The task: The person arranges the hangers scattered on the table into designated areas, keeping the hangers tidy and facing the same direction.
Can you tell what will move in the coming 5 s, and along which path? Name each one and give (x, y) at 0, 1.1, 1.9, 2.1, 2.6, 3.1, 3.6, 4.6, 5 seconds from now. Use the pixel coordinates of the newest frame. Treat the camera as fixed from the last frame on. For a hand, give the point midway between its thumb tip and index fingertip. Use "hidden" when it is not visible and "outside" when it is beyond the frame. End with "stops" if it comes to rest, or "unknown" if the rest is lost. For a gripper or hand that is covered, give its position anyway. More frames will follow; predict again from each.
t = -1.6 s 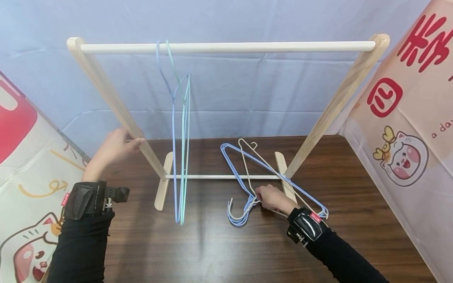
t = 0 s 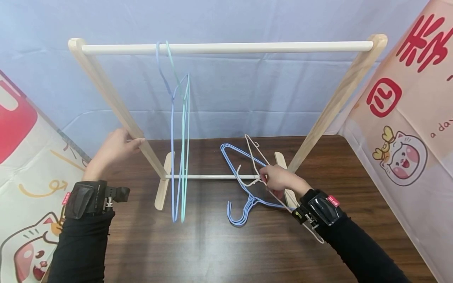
beige wire hanger: (273, 181) (269, 182) (262, 184) (262, 184) (259, 181) (254, 173) (250, 162) (237, 144) (226, 139)
right hand: (274, 185) (269, 177) (267, 173) (267, 172) (265, 167) (259, 160) (255, 150) (242, 129) (231, 124)

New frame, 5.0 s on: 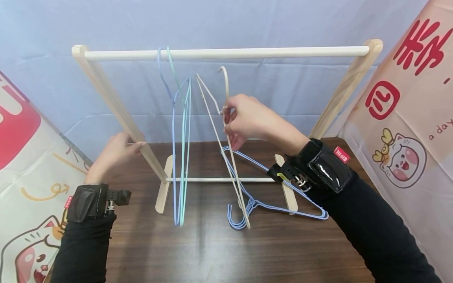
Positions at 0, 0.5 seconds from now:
beige wire hanger: (226, 142) (217, 135)
right hand: (231, 128) (223, 120)

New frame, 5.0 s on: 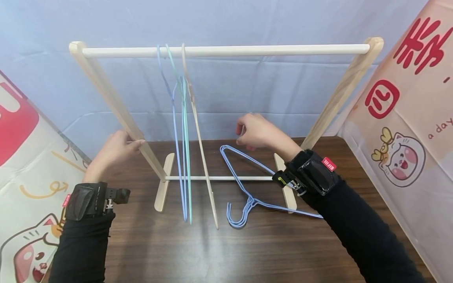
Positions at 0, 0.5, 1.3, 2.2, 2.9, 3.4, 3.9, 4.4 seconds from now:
right hand: (244, 140) (261, 153) (264, 192) (267, 204) (268, 203) (269, 201) (270, 197) (273, 188)

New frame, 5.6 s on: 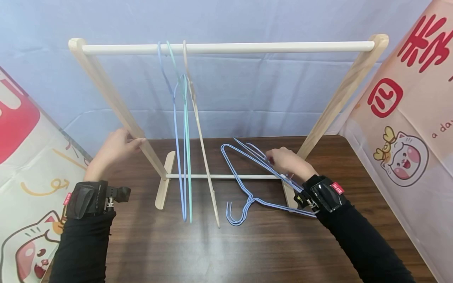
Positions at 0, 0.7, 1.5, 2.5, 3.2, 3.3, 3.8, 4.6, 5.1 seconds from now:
blue wire hanger: (275, 171) (272, 169) (267, 165) (254, 156) (244, 143) (242, 141) (236, 134) (221, 127) (215, 125)
right hand: (279, 166) (283, 160) (275, 156) (259, 146) (251, 133) (249, 131) (242, 126) (229, 116) (224, 110)

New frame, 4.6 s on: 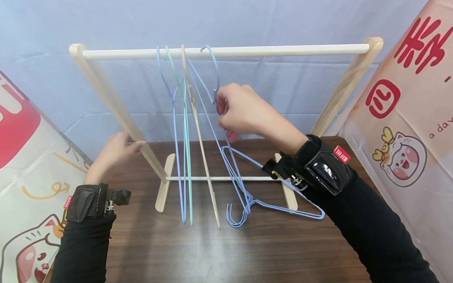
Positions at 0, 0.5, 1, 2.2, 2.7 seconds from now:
blue wire hanger: (219, 129) (214, 127) (209, 132) (208, 137) (211, 138)
right hand: (228, 118) (223, 112) (216, 115) (216, 119) (219, 120)

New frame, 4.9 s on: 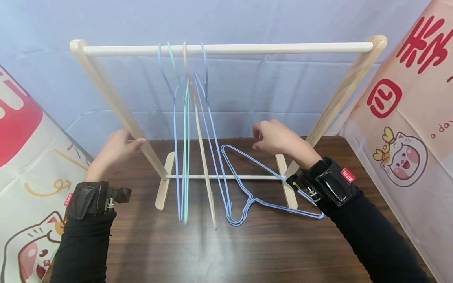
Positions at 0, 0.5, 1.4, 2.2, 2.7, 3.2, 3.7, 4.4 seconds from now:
right hand: (260, 144) (261, 159) (262, 194) (264, 201) (263, 200) (262, 200) (261, 199) (264, 197)

